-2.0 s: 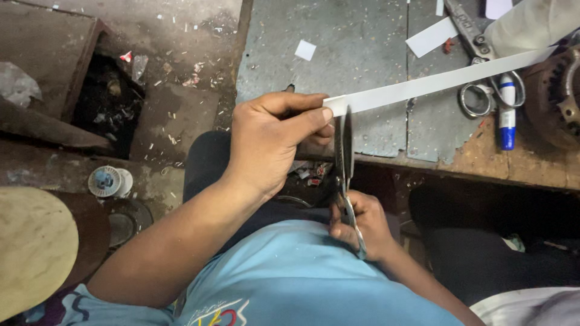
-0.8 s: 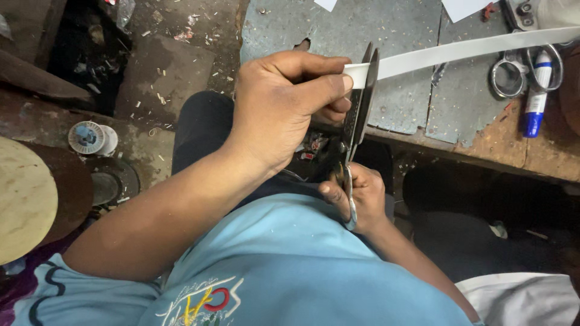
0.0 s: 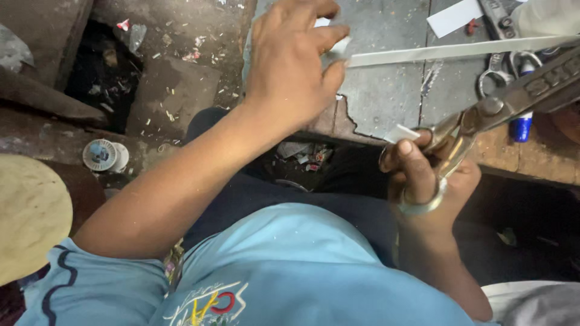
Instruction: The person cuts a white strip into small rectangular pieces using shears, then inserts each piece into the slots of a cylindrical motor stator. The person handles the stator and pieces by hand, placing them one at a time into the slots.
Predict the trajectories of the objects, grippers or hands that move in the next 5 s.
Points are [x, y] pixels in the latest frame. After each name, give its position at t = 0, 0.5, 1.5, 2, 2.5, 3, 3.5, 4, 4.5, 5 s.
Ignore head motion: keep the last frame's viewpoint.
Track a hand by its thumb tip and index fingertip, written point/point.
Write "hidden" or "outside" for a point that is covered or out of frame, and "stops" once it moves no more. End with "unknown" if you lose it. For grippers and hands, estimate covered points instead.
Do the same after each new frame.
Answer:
large metal shears: [485, 110] [486, 99] [350, 171] [338, 150] [337, 146] [416, 116] [471, 114] [464, 138] [407, 144] [343, 160]
long white strip: [462, 50] [464, 58] [446, 60] [434, 69] [433, 68] [414, 62] [447, 59] [432, 112] [456, 52] [439, 54]
small creased white piece: [401, 135] [395, 116] [343, 84] [340, 84] [341, 84] [353, 142] [388, 144] [395, 132] [342, 88] [338, 86]
small white rectangular piece: [340, 43] [342, 27] stops
left hand: [349, 59]/[355, 26] [350, 92]/[345, 78] [328, 88]/[327, 75] [329, 89]/[328, 77] [329, 87]/[328, 77] [337, 148]/[342, 142] [329, 91]/[326, 79] [364, 140]/[365, 126] [331, 91]/[334, 79] [327, 88]/[327, 80]
right hand: [404, 144]/[410, 142] [401, 126]/[406, 127] [334, 223]/[350, 208] [316, 198]/[327, 192] [309, 187]/[326, 192] [358, 160]/[359, 151] [394, 148]/[397, 151] [406, 142]/[410, 143] [343, 175]/[362, 177] [329, 214]/[341, 199]

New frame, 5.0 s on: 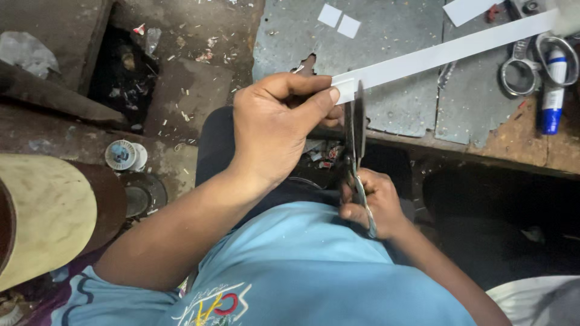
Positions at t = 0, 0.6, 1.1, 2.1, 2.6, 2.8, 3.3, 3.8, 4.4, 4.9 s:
large metal shears: [354, 161] [351, 154] [378, 141] [432, 106] [426, 114] [423, 116] [409, 109] [392, 174] [343, 149] [342, 150]
long white strip: [446, 53] [440, 63] [410, 58] [410, 58] [408, 90] [405, 93] [407, 107] [444, 67] [426, 69] [413, 66]
small creased white piece: [343, 91] [341, 96] [340, 122] [369, 139] [369, 146] [368, 147] [351, 147] [324, 110] [330, 94] [330, 95]
left hand: [332, 94]/[333, 86] [329, 98]/[329, 91] [330, 125]/[326, 117] [340, 143]/[340, 95] [317, 147]/[332, 124] [322, 141]/[331, 128] [336, 157]/[335, 144] [318, 117]/[316, 103] [319, 102]/[319, 89] [321, 102]/[321, 91]
right hand: [340, 216]/[354, 200] [324, 196]/[343, 195] [337, 189]/[346, 182] [374, 148]/[379, 143] [374, 156]/[376, 154] [370, 156]/[376, 153] [358, 151]/[363, 147] [340, 196]/[361, 186] [322, 199]/[337, 192] [317, 194]/[337, 190]

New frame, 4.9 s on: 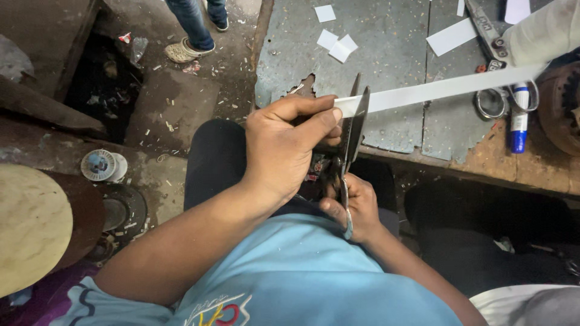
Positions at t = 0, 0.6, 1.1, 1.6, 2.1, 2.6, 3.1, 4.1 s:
large metal shears: [344, 161] [341, 162] [429, 130] [435, 144] [456, 119] [423, 134] [354, 174] [346, 167]
long white strip: [440, 89] [421, 72] [421, 72] [407, 73] [431, 106] [493, 106] [468, 82] [445, 94]
small creased white piece: [345, 108] [343, 108] [361, 155] [372, 170] [364, 141] [354, 130] [357, 100] [363, 111]
left hand: [336, 114]/[335, 103] [334, 114]/[333, 103] [352, 159]/[345, 153] [328, 107]/[325, 93] [341, 139]/[335, 126] [349, 130]/[342, 115] [344, 109]/[346, 97] [352, 115]/[354, 104]
right hand: [319, 205]/[337, 201] [317, 202]/[335, 205] [370, 168]/[373, 160] [379, 176]/[381, 175] [380, 150]/[378, 149] [360, 168]/[374, 166] [336, 222]/[350, 210] [316, 200]/[334, 208]

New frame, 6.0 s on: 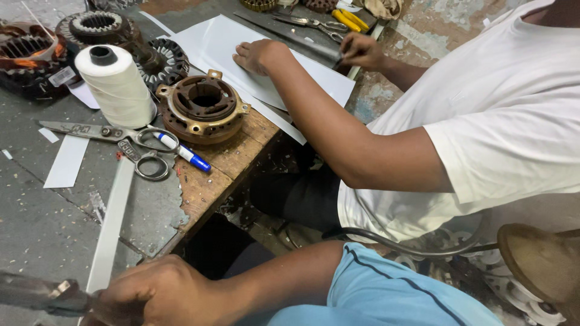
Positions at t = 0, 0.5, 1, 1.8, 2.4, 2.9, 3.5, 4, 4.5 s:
large metal shears: [62, 293] [137, 253] [141, 241] [113, 311] [120, 310] [103, 312] [117, 224] [89, 222] [90, 228]
long white strip: hidden hidden hidden [28, 262] [16, 293] outside outside [28, 252] [54, 245]
small creased white piece: hidden hidden hidden outside outside outside [111, 287] [71, 301] outside
right hand: [113, 325]/[119, 312] outside/[143, 322] outside/[127, 308] outside outside outside [112, 289]/[123, 277] [78, 304]/[97, 285] [77, 318]/[102, 293]

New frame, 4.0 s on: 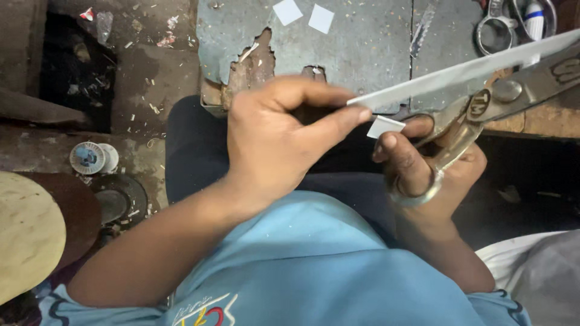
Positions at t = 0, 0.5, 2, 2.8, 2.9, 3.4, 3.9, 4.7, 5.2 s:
large metal shears: [500, 95] [475, 97] [350, 144] [485, 108] [487, 117] [480, 118] [455, 80] [359, 158] [356, 143]
long white strip: [464, 72] [453, 82] [406, 39] [406, 39] [406, 39] [404, 79] [424, 67] [421, 62] [429, 80]
small creased white piece: [385, 127] [360, 119] [351, 98] [393, 138] [395, 141] [380, 138] [361, 120] [347, 86] [355, 92]
left hand: [357, 114]/[351, 99] [347, 128]/[347, 115] [336, 103]/[336, 90] unknown
right hand: [393, 136]/[405, 136] [372, 140]/[385, 141] [308, 189]/[327, 191] [398, 145]/[398, 146] [401, 148]/[404, 147] [384, 142]/[394, 143] [366, 121]/[375, 122] [337, 210]/[349, 190] [327, 199]/[339, 184]

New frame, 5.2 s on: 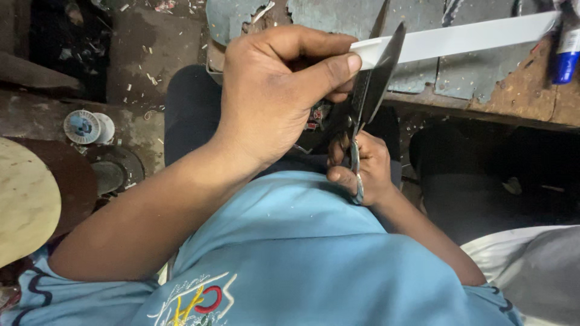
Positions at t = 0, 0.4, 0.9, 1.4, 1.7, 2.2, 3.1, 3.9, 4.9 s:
large metal shears: [362, 118] [361, 119] [402, 109] [514, 77] [506, 81] [532, 70] [372, 140] [355, 116] [520, 83]
long white strip: [456, 39] [448, 44] [408, 5] outside outside [453, 41] [472, 13] [451, 30] hidden
small creased white piece: [366, 54] [369, 60] [359, 102] [409, 114] [405, 116] [400, 100] [377, 24] [372, 39] [411, 113]
left hand: [351, 61]/[356, 47] [356, 64]/[359, 47] [352, 101]/[344, 95] [389, 10]/outside outside [363, 82]/[366, 55] [354, 39]/[351, 22] [355, 46]/[350, 32] [380, 58]/[366, 41]
right hand: [327, 177]/[341, 162] [320, 168]/[337, 165] [351, 164]/[356, 146] [414, 120]/[416, 123] [410, 122]/[415, 119] [406, 109]/[414, 113] [331, 177]/[350, 166] [317, 163]/[334, 159] [416, 122]/[422, 120]

